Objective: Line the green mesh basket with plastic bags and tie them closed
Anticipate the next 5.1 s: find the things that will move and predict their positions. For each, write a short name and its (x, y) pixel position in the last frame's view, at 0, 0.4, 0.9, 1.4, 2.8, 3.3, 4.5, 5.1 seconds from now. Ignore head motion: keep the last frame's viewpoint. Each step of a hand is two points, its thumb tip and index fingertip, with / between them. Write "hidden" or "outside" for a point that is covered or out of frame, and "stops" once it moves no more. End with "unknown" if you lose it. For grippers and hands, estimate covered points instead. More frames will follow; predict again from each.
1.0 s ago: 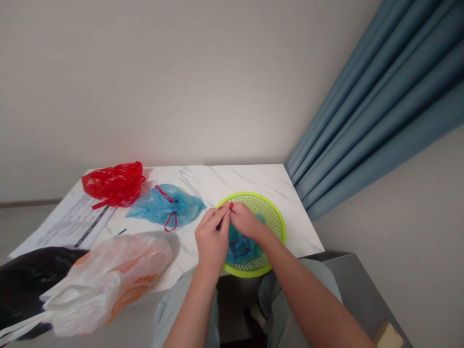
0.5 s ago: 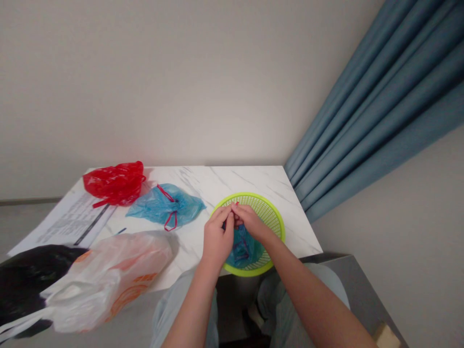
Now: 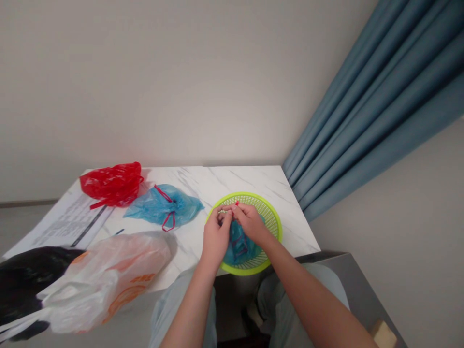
blue drawstring plastic bag: (239, 244) (238, 241) (237, 241) (237, 241) (237, 241) (240, 235) (241, 237) (240, 232)
left hand: (232, 211)/(232, 207) (223, 210)/(225, 211) (225, 212)/(225, 209) (222, 213)/(225, 211) (232, 216)/(231, 210) (224, 212)/(222, 210) (227, 215)/(226, 208) (197, 210)/(188, 211)
right hand: (232, 207)/(230, 219) (229, 204)/(220, 209) (224, 205)/(221, 195) (230, 211)/(223, 218) (242, 204)/(241, 205) (261, 212)/(261, 215) (261, 202)/(262, 209) (264, 204)/(272, 218)

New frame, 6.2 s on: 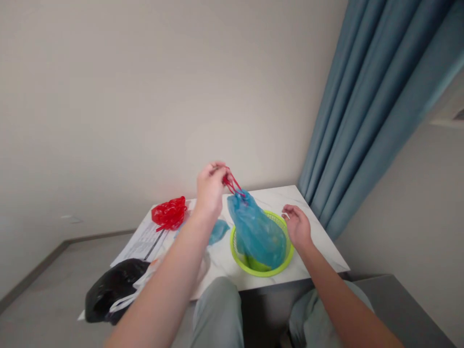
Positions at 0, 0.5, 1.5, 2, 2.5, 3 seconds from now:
blue drawstring plastic bag: (257, 232) (204, 174) (211, 189) (222, 201) stops
blue drawstring plastic bag: (218, 231) (218, 231) (218, 231) (218, 231) (223, 222) (206, 199)
left hand: (228, 170)/(225, 166) (121, 71)/(123, 66) (183, 166)/(181, 167) (205, 233)/(197, 221) (206, 227)/(206, 231) (236, 227)/(237, 232)
right hand: (293, 209)/(290, 211) (293, 208)/(292, 211) (289, 208)/(289, 212) (291, 209)/(292, 212) (288, 210)/(288, 212) (278, 231)/(268, 207)

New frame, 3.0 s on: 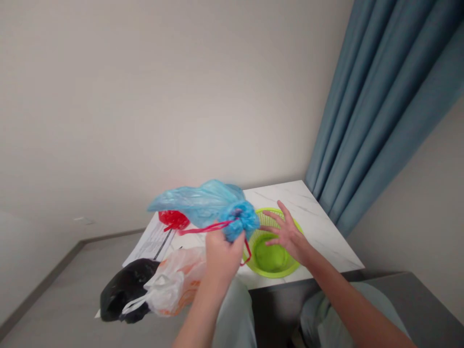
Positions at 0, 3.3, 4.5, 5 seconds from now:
blue drawstring plastic bag: (210, 206) (248, 228) (237, 254) (249, 234)
green mesh basket: (273, 245) (271, 239) (266, 242) (264, 238)
left hand: (243, 228)/(245, 235) (248, 252)/(242, 234) (245, 254)/(245, 234) (238, 243)/(228, 231)
right hand: (289, 233)/(277, 206) (260, 210)/(254, 213) (246, 250)/(239, 246) (259, 231)/(261, 228)

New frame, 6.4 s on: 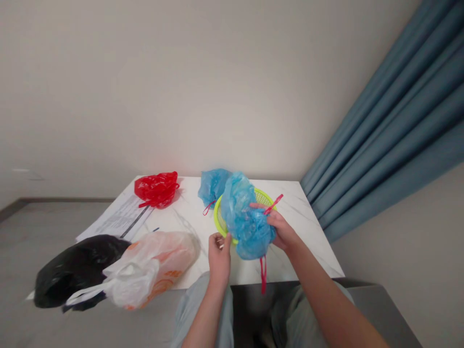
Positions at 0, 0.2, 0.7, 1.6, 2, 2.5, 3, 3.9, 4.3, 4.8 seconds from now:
blue drawstring plastic bag: (245, 218) (248, 245) (233, 271) (229, 335) hidden hidden hidden outside outside (233, 322)
left hand: (227, 235)/(224, 237) (206, 250)/(196, 242) (233, 273)/(238, 264) (188, 324)/(189, 311) outside outside unknown
right hand: (262, 219)/(253, 207) (260, 232)/(250, 229) (252, 273)/(236, 247) (285, 282)/(282, 266) outside unknown

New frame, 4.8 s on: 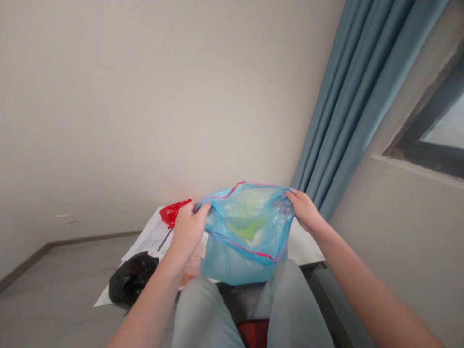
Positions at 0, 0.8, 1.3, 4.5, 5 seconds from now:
blue drawstring plastic bag: (246, 234) (253, 210) (247, 226) (253, 240) (249, 239)
left hand: (208, 204)/(211, 208) (224, 199)/(223, 200) (232, 217)/(234, 221) (232, 218)/(235, 215) unknown
right hand: (283, 190)/(278, 198) (283, 199)/(282, 195) (265, 226)/(265, 217) (276, 225)/(276, 231) (265, 218)/(267, 222)

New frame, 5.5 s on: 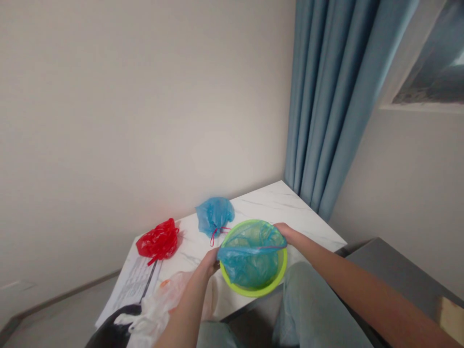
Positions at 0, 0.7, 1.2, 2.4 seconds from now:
left hand: (226, 244)/(226, 245) (224, 281)/(223, 278) (235, 300)/(240, 293) (227, 283)/(231, 278)
right hand: (271, 230)/(271, 231) (290, 265)/(286, 262) (291, 282)/(285, 280) (289, 281)/(285, 284)

